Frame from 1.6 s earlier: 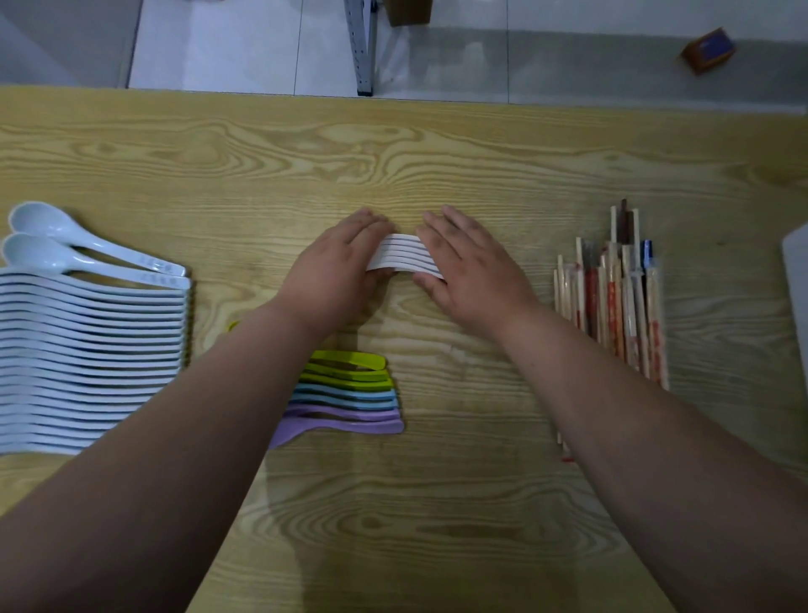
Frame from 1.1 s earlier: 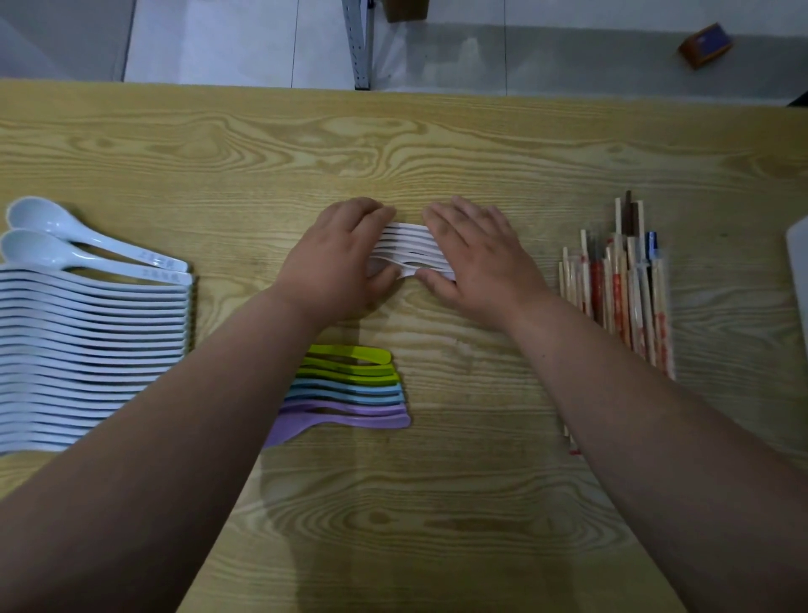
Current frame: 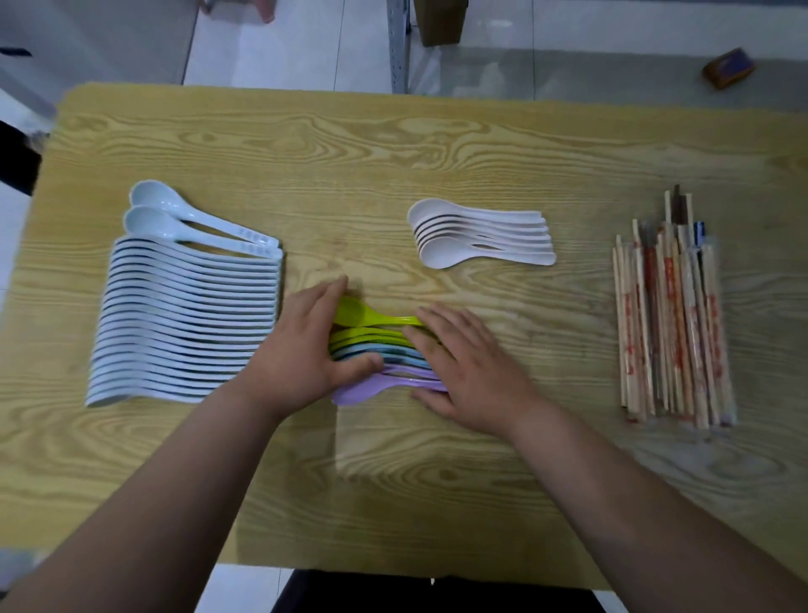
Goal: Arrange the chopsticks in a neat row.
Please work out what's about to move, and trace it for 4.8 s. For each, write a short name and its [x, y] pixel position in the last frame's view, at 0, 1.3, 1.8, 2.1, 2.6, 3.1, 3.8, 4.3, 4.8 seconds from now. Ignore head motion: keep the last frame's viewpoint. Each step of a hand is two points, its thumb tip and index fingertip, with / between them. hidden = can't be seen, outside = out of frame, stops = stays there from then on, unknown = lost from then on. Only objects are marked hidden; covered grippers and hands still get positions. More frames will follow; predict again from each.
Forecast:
stack of green, blue and purple spoons: [389, 354] [461, 363] [471, 344] stops
left hand: [377, 360]/[341, 282] [445, 374]/[442, 328] [458, 350]/[448, 306] [457, 353]/[442, 300] [462, 348]/[439, 304] [467, 360]/[445, 298] [469, 354]/[441, 288] [464, 353]/[436, 302] [468, 349]/[439, 309]
right hand: [413, 386]/[413, 325] [486, 382]/[500, 330] [501, 358]/[512, 311] [504, 358]/[519, 308] [502, 355]/[519, 307] [502, 357]/[518, 306] [501, 359]/[508, 300] [499, 360]/[508, 303] [496, 359]/[510, 307]

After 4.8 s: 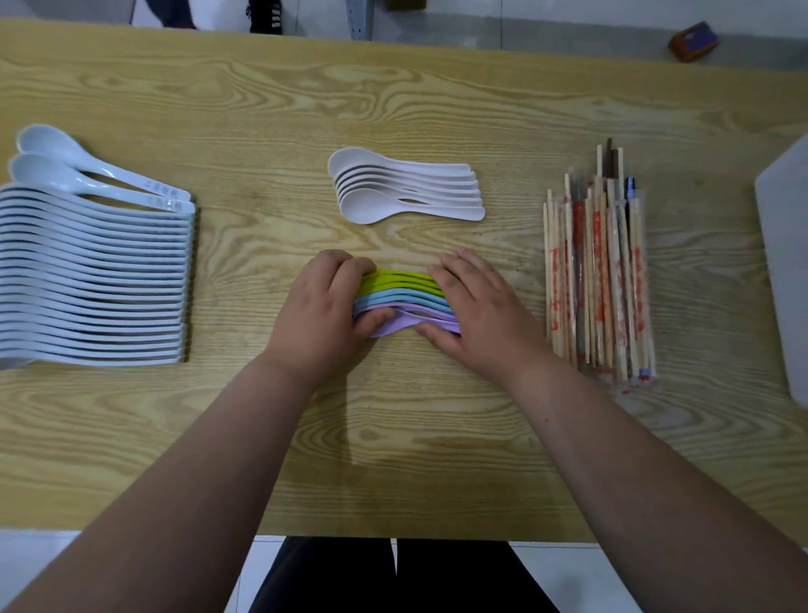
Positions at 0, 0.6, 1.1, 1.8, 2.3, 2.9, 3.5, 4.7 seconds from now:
stack of green, blue and purple spoons: [404, 301] [407, 297] [408, 296] [407, 299] [397, 301] [411, 285] stops
stack of large pale blue spoons: [88, 265] [88, 265] [88, 265] [88, 265] [88, 265] [95, 266] [125, 275] [210, 258]
left hand: [389, 306]/[362, 266] [392, 311]/[381, 263] [398, 311]/[382, 260] [393, 312]/[372, 247] [336, 313]/[317, 263] [88, 374]/[58, 275] [101, 365]/[84, 277] [189, 342]/[133, 244]
right hand: [421, 317]/[439, 265] [425, 311]/[442, 266] [426, 313]/[441, 265] [422, 314]/[435, 257] [399, 310]/[393, 262] [133, 222]/[148, 181] [119, 183]/[134, 187] [171, 204]/[204, 165]

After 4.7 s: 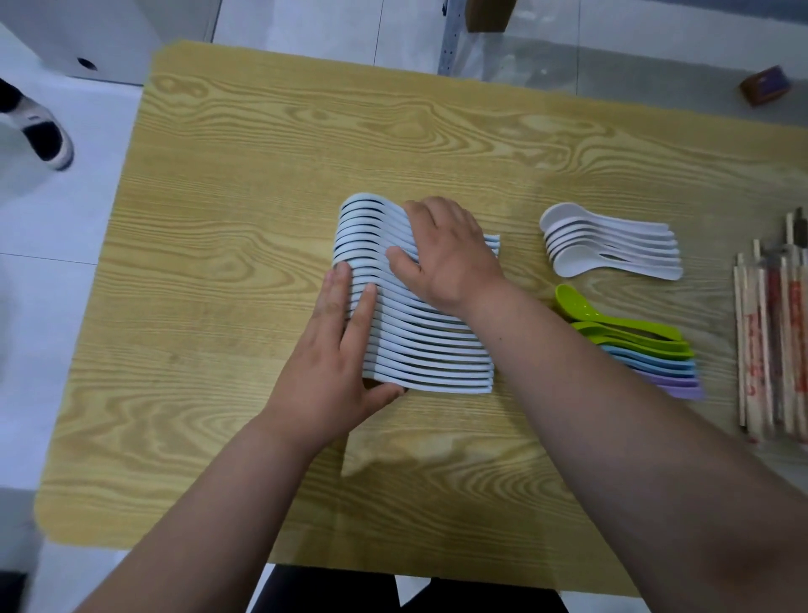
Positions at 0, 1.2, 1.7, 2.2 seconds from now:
left hand: [400, 383]/[362, 286] [409, 378]/[361, 290] [415, 390]/[369, 290] [418, 390]/[384, 296]
right hand: [392, 246]/[410, 206] [409, 270]/[434, 219] [413, 273]/[434, 213] [418, 275]/[436, 211]

